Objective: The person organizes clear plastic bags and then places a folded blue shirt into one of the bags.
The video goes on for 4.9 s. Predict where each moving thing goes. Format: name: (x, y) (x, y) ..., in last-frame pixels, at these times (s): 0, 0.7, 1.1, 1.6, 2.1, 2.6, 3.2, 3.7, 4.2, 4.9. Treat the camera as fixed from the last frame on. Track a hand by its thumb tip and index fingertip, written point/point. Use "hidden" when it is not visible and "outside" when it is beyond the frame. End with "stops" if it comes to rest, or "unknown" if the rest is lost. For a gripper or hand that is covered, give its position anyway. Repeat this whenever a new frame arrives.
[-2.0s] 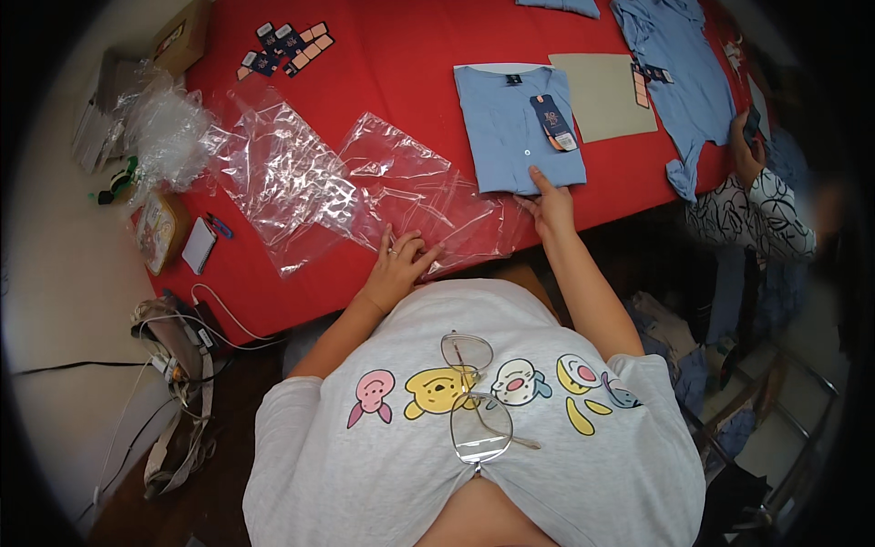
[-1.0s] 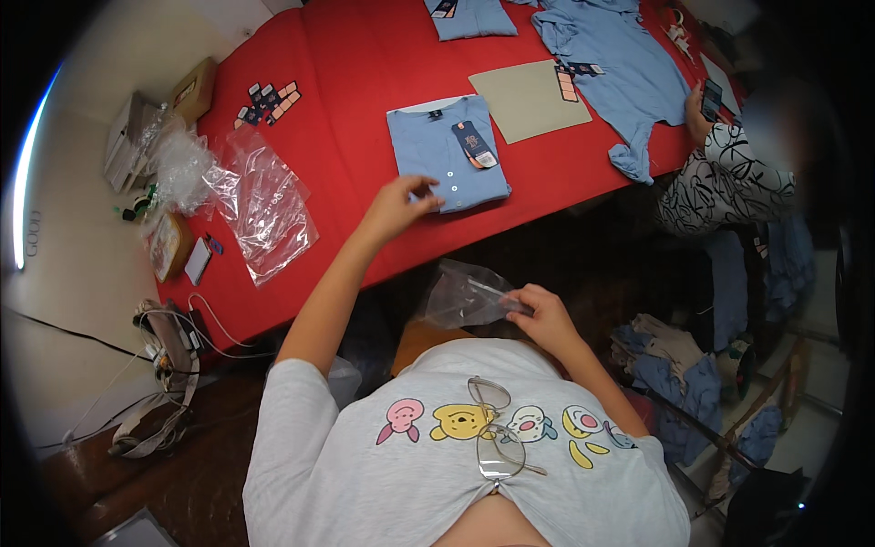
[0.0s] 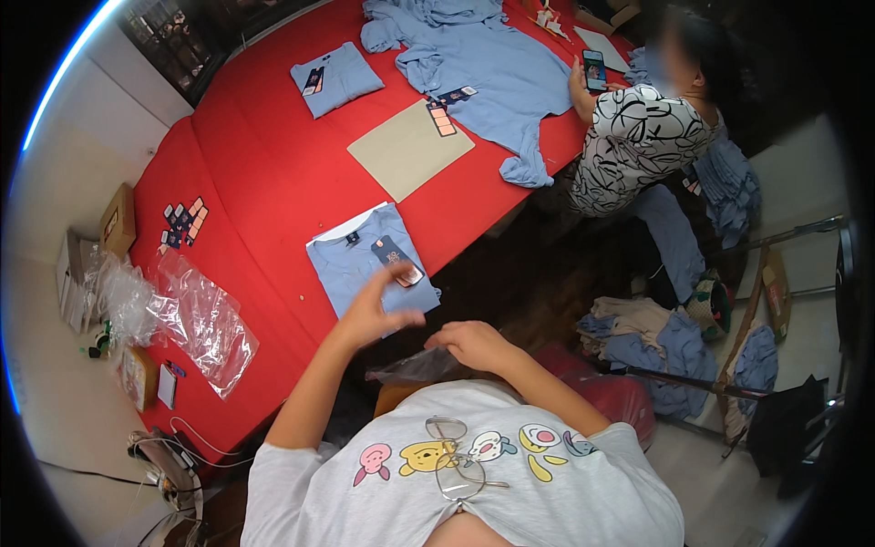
clear plastic bag: (414, 365) (420, 355) (419, 341) (427, 330) (402, 317) (388, 323) (374, 323) (373, 345) (410, 351) (425, 325)
left hand: (417, 314)/(401, 264) (399, 385)/(398, 378) (388, 340)/(389, 342) (387, 321)/(395, 325) (375, 318)/(372, 326) (362, 311)/(353, 294) (364, 322)/(362, 329) (372, 342)/(364, 320) (393, 377)/(381, 377) (411, 352)/(413, 344)
right hand: (449, 349)/(432, 348) (441, 335)/(447, 331) (446, 312)/(443, 316) (468, 270)/(459, 281) (433, 260)/(432, 269) (385, 300)/(389, 304) (371, 271)/(380, 289) (367, 309)/(375, 314) (447, 354)/(450, 347) (448, 292)/(443, 288)

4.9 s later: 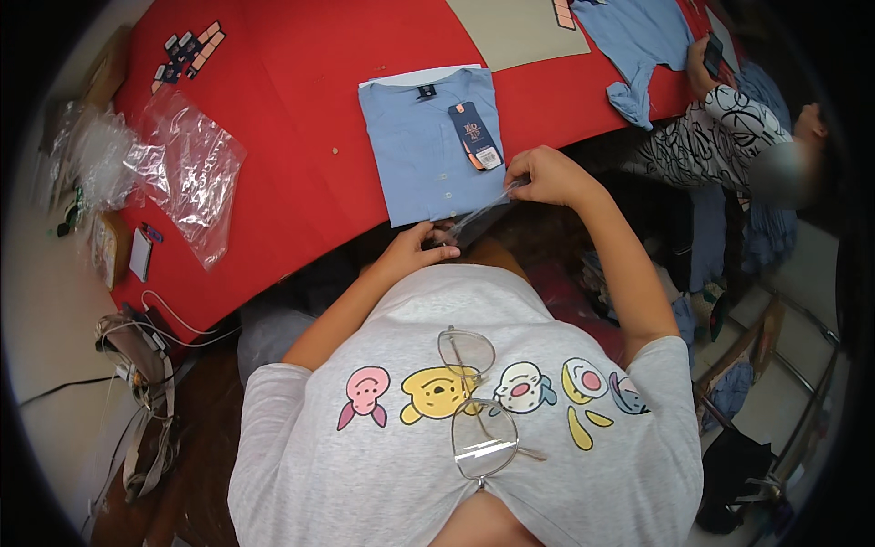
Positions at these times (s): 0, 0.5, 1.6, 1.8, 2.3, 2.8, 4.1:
clear plastic bag: (480, 220) (437, 226) (436, 210) (443, 210) (440, 221) (453, 238) (474, 286)
left hand: (453, 246)/(453, 235) (385, 233)/(383, 231) (367, 179)/(366, 178) (369, 182)/(371, 175) (387, 225)/(380, 218) (407, 256)/(397, 252) (455, 281)/(450, 273)
right hand: (522, 194)/(517, 187) (486, 192)/(484, 185) (492, 164)/(494, 157) (492, 165)/(494, 158) (490, 185)/(493, 178) (504, 199)/(506, 193) (523, 292)/(513, 289)

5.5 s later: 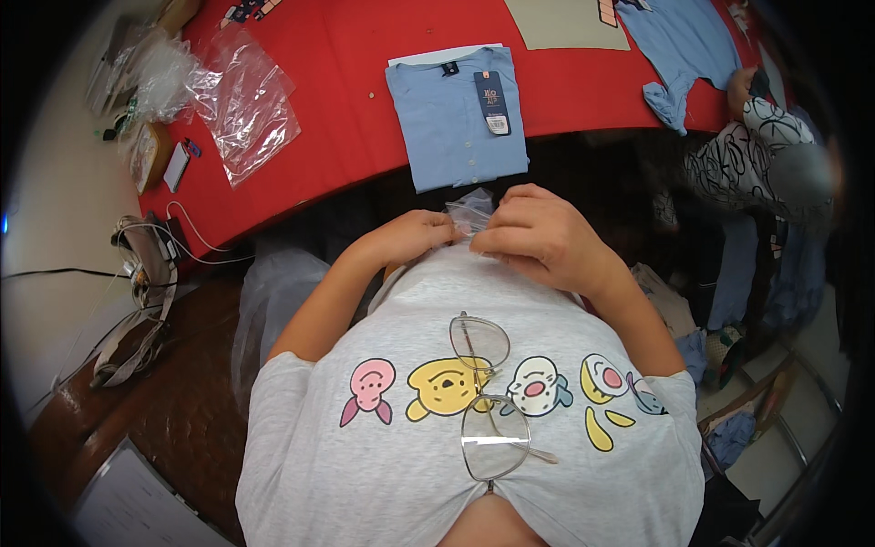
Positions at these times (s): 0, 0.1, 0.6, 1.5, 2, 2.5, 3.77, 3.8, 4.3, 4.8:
clear plastic bag: (470, 215) (482, 208) (508, 226) (476, 237) (490, 185) (464, 181) (469, 175) (469, 171) (466, 141) (479, 139)
left hand: (465, 229)/(459, 241) (470, 241)/(476, 227) (489, 254)/(519, 208) (456, 254)/(448, 243) (457, 198)/(450, 198) (405, 184)/(402, 178) (410, 124)/(402, 120) (411, 123)/(402, 119) (408, 89)/(403, 86) (408, 62)/(396, 58)
right hand: (497, 255)/(485, 246) (497, 263)/(484, 251) (514, 298)/(498, 290) (515, 222)/(506, 219) (536, 150)/(528, 148) (507, 142)/(509, 135) (521, 109)/(522, 103) (521, 107)/(521, 101) (519, 83)/(522, 76) (517, 75)/(523, 71)

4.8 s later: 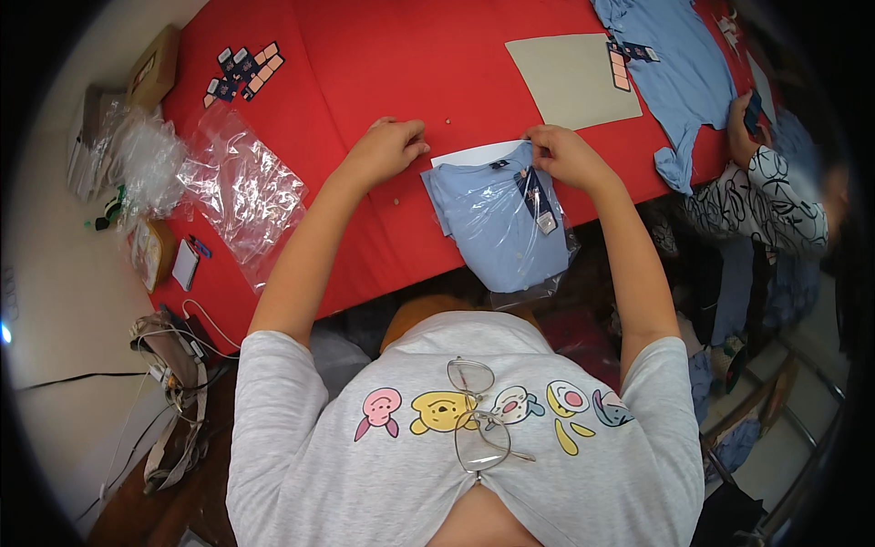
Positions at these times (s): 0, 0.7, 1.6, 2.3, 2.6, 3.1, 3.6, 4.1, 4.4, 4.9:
folded blue shirt with tag: (499, 216) (499, 215) (500, 226) (500, 226) (500, 225) (370, 65) (401, 144) (404, 89) (418, 140) (418, 140)
clear plastic bag: (506, 237) (509, 233) (500, 230) (500, 225) (498, 219) (402, 57) (410, 123) (423, 116) (432, 134) (432, 162)
left hand: (428, 157)/(414, 153) (444, 221)/(430, 211) (465, 190)/(463, 161) (477, 184)/(476, 172) (457, 177)/(447, 173) (349, 134)/(333, 132) (413, 214)/(413, 190) (421, 146)/(421, 117) (435, 200)/(423, 188) (410, 166)/(401, 134)
right hand: (539, 164)/(545, 159) (537, 162)/(540, 157) (553, 173)/(556, 168) (541, 158)/(545, 152) (522, 149)/(524, 148) (533, 102)/(534, 92) (460, 246)/(441, 225) (446, 246)/(433, 225) (471, 223)/(459, 215) (427, 164)/(443, 120)

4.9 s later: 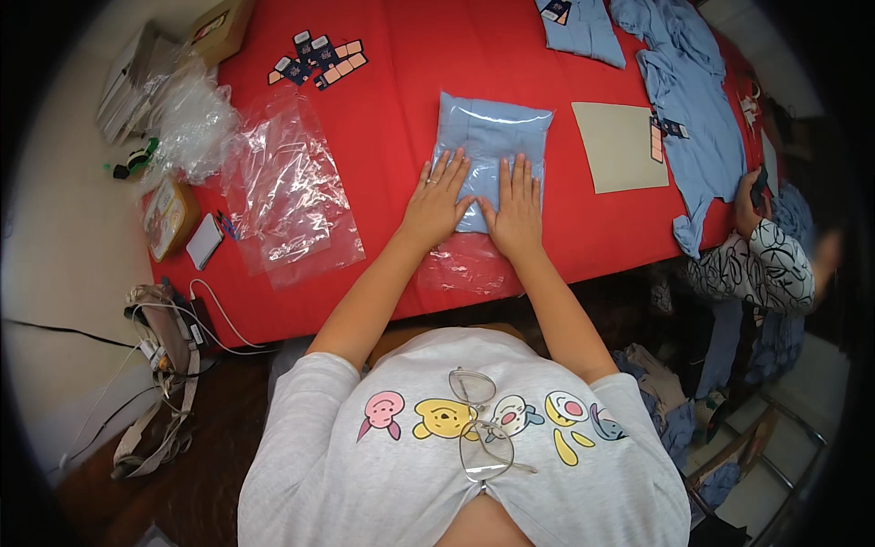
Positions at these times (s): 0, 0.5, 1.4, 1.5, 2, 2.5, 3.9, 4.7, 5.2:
folded blue shirt with tag: (489, 164) (489, 164) (489, 164) (489, 164) (489, 164) (489, 164) (489, 164) (489, 164) (474, 203)
clear plastic bag: (485, 186) (485, 186) (485, 186) (485, 186) (485, 186) (480, 195) (477, 192) (469, 216) (473, 203)
left hand: (469, 195)/(467, 163) (505, 158)/(505, 125) (456, 285)/(469, 234) (447, 303)/(456, 247) (460, 304)/(472, 265) (513, 283)/(531, 257) unknown
right hand: (484, 196)/(508, 159) (488, 164)/(514, 130) (533, 304)/(524, 269) (540, 305)/(535, 275) (538, 299)/(544, 295) (518, 292)/(532, 292) (536, 293)/(537, 295) (518, 295)/(515, 292) (533, 231)/(522, 235)

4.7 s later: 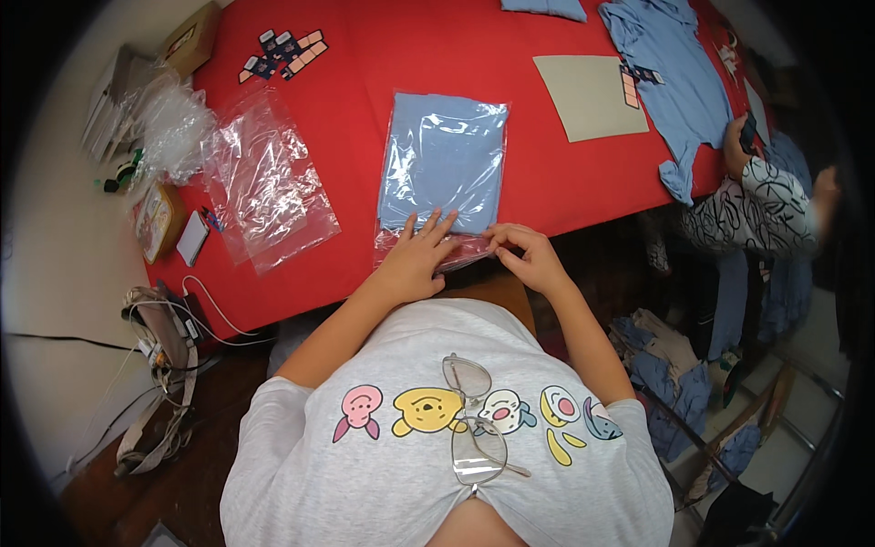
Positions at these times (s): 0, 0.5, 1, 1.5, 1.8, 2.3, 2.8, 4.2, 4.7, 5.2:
folded blue shirt with tag: (444, 163) (444, 165) (459, 166) (459, 166) (459, 166) (459, 166) (459, 166) (434, 125) (444, 122) (440, 69)
clear plastic bag: (442, 179) (445, 167) (456, 170) (458, 168) (459, 166) (460, 161) (460, 161) (435, 122) (445, 118) (442, 63)
left hand: (443, 274)/(458, 239) (389, 191)/(396, 200) (414, 252)/(421, 245) (404, 197)/(406, 206) (404, 191)/(401, 194) (465, 142)/(465, 109) (465, 147)/(464, 114) (368, 179)/(395, 179) (422, 176)/(429, 180) (411, 180)/(426, 186)
right hand: (499, 251)/(496, 249) (509, 186)/(498, 191) (523, 189)/(515, 190) (522, 177)/(519, 181) (517, 173)/(522, 171) (469, 153)/(472, 120) (470, 160)/(471, 124) (533, 169)/(515, 159) (485, 139)/(484, 137) (508, 81)/(498, 70)

